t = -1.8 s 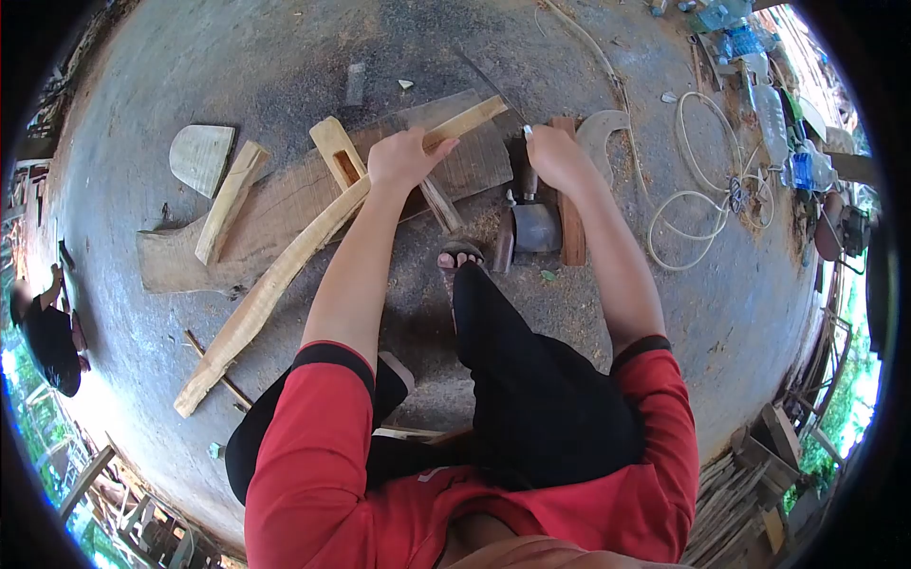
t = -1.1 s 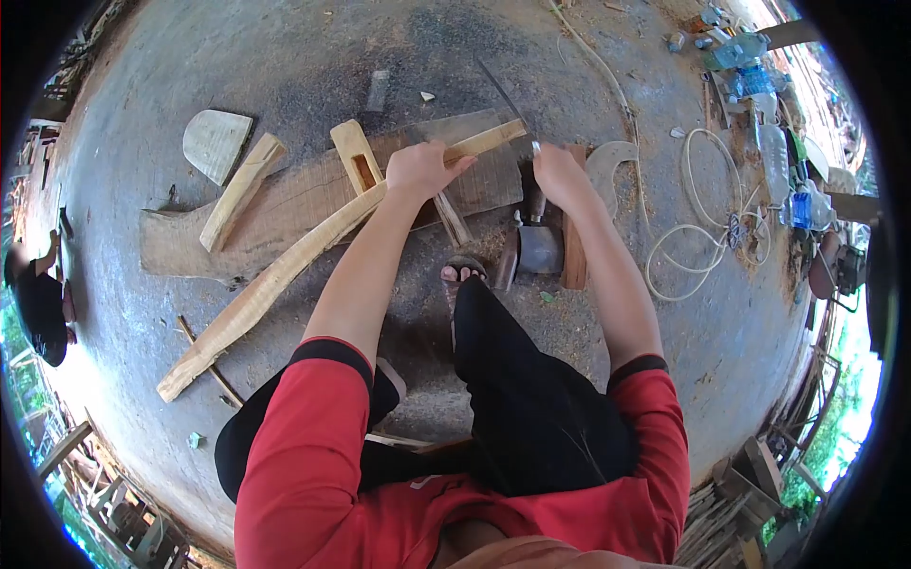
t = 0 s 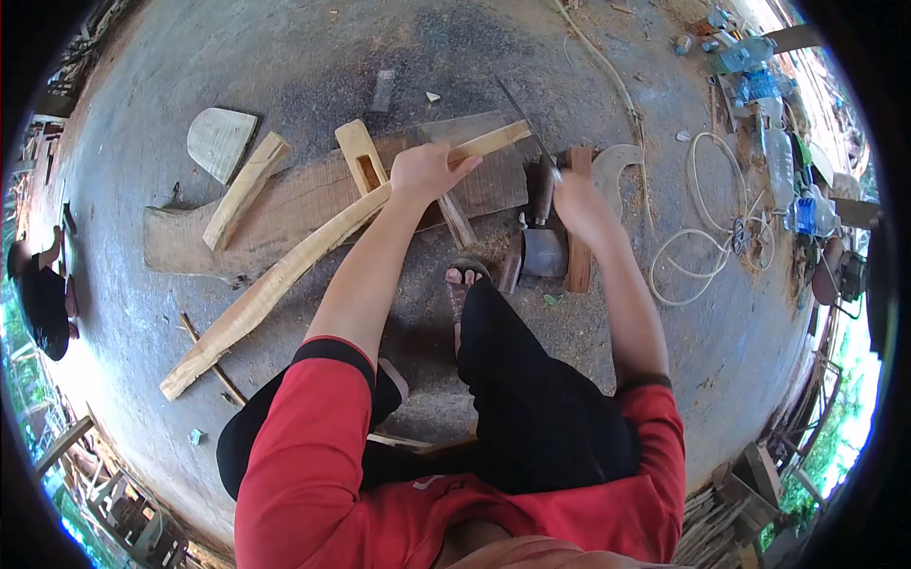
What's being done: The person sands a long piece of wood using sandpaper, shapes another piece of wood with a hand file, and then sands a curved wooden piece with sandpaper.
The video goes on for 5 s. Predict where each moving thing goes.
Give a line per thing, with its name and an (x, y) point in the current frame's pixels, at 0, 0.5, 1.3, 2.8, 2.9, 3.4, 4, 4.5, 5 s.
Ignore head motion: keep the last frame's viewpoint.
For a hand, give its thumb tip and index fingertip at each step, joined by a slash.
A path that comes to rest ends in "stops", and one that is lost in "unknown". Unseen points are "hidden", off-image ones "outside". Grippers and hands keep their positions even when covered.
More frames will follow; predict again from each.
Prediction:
long metal hand file: (537, 139) (567, 181) (553, 183) (529, 127) (534, 136) (524, 116) (537, 140) (563, 202) (534, 136)
left hand: (479, 163)/(441, 163) (475, 155)/(437, 160) (491, 192)/(452, 181) (481, 166)/(441, 165) stops
right hand: (563, 187)/(563, 194) (591, 228)/(594, 242) (567, 231)/(571, 245) (549, 174)/(550, 181) (555, 185)/(556, 193) (542, 161)/(543, 168) (556, 188)/(558, 199) (577, 252)/(581, 264) (546, 185)/(551, 194)

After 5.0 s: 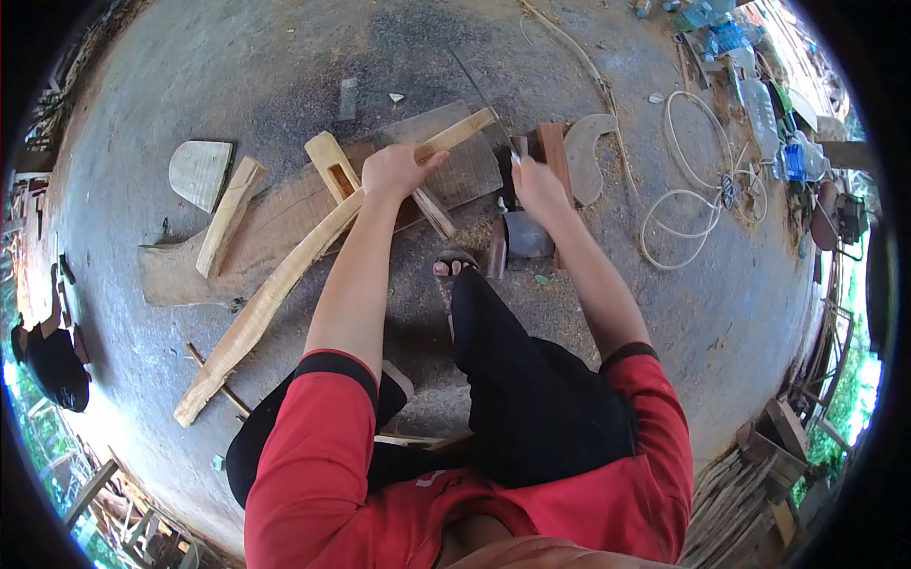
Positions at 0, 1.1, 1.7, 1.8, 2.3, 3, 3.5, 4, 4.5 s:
long metal hand file: (497, 119) (520, 149) (538, 171) (517, 143) (541, 178) (523, 157) (486, 106) (517, 147) (529, 165)
right hand: (516, 165)/(523, 174) (543, 195)/(547, 207) (565, 219)/(569, 232) (542, 181)/(546, 192) (568, 226)/(571, 237) (547, 203)/(551, 213) (505, 143)/(512, 151) (542, 191)/(546, 200) (553, 214)/(558, 225)

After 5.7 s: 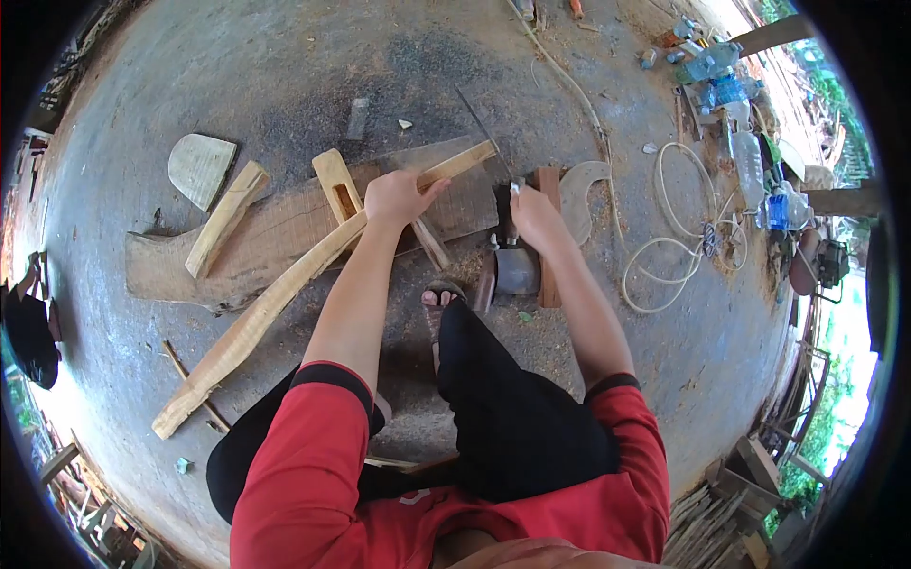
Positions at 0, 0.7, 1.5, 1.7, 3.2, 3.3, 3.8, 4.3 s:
long metal hand file: (495, 148) (496, 146) (492, 143) (521, 196) (524, 207) (512, 177) (526, 211) (496, 149)
right hand: (515, 192)/(521, 206) (513, 183)/(518, 195) (510, 182)/(514, 191) (538, 244)/(542, 253) (539, 257)/(544, 264) (529, 224)/(532, 232) (543, 259)/(548, 271) (511, 189)/(516, 199)

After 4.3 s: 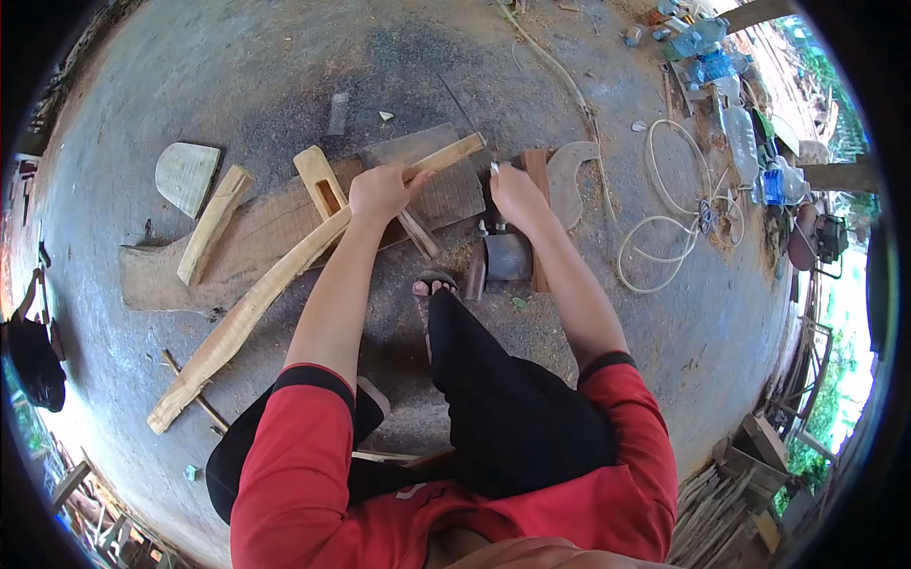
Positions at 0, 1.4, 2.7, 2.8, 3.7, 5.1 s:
long metal hand file: (477, 134) (476, 132) (480, 139) (479, 136) (490, 155) (490, 155)
left hand: (431, 176)/(397, 182) (432, 175)/(397, 185) (425, 166)/(396, 175) (422, 164)/(395, 172) (441, 196)/(409, 197) (439, 192)/(405, 192)
right hand: (495, 174)/(501, 184) (494, 171)/(498, 181) (500, 186)/(508, 199) (500, 179)/(508, 192) (503, 191)/(509, 201) (506, 193)/(510, 205)

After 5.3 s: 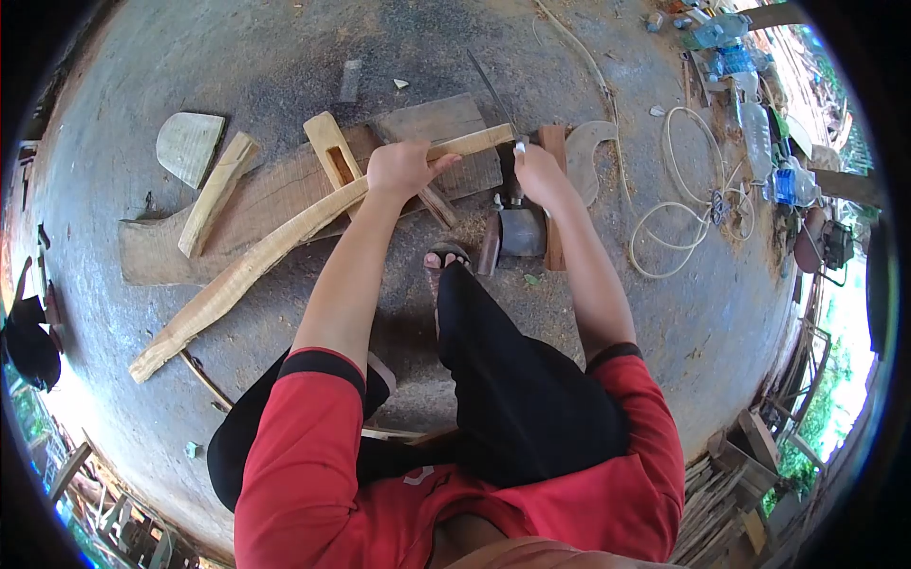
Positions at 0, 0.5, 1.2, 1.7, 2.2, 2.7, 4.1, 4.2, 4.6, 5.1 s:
long metal hand file: (505, 114) (506, 114) (511, 124) (542, 178) (520, 147) (501, 105) (506, 115) (519, 143) (517, 140) (540, 192)
right hand: (518, 151)/(522, 165) (518, 152)/(523, 165) (526, 161)/(530, 177) (559, 222)/(562, 237) (535, 195)/(539, 208) (511, 145)/(516, 160) (518, 156)/(523, 170) (533, 191)/(537, 203) (531, 185)/(533, 199) (556, 242)/(556, 256)

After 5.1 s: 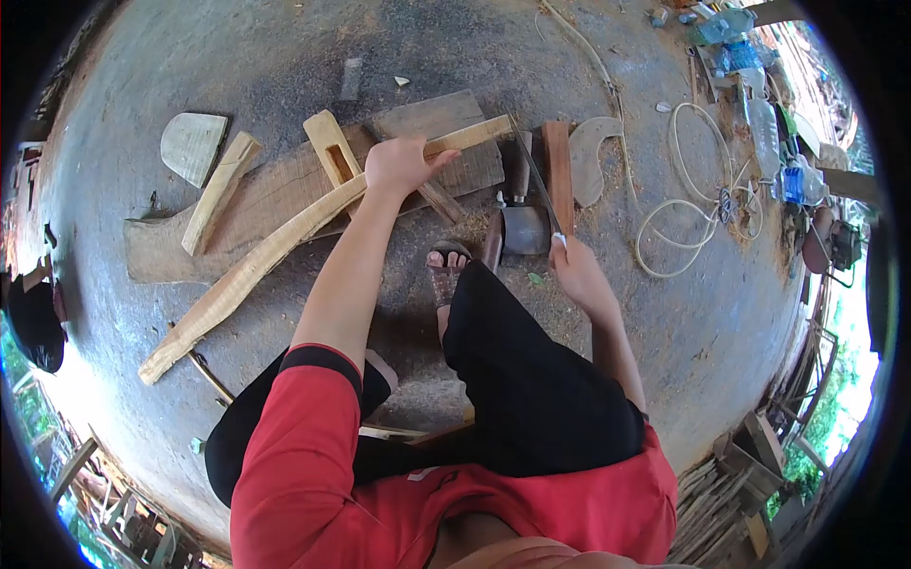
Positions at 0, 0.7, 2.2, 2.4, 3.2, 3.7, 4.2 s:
long curved wooden piece: (312, 219) (315, 217) (314, 217) (315, 215) (325, 198) (369, 169) (337, 187)
long metal hand file: (541, 189) (541, 191) (506, 115) (519, 148) (573, 225) (553, 189) (553, 189)
left hand: (460, 158)/(416, 159) (460, 156)/(417, 156) (461, 162)/(416, 157) (463, 161)/(417, 155) (446, 137)/(405, 142) (405, 154)/(394, 129) (279, 243)/(273, 223)
right hand: (558, 240)/(558, 254) (556, 243)/(559, 255) (522, 162)/(527, 175) (531, 199)/(536, 209) (576, 238)/(579, 251) (533, 245)/(548, 213) (524, 250)/(532, 226)

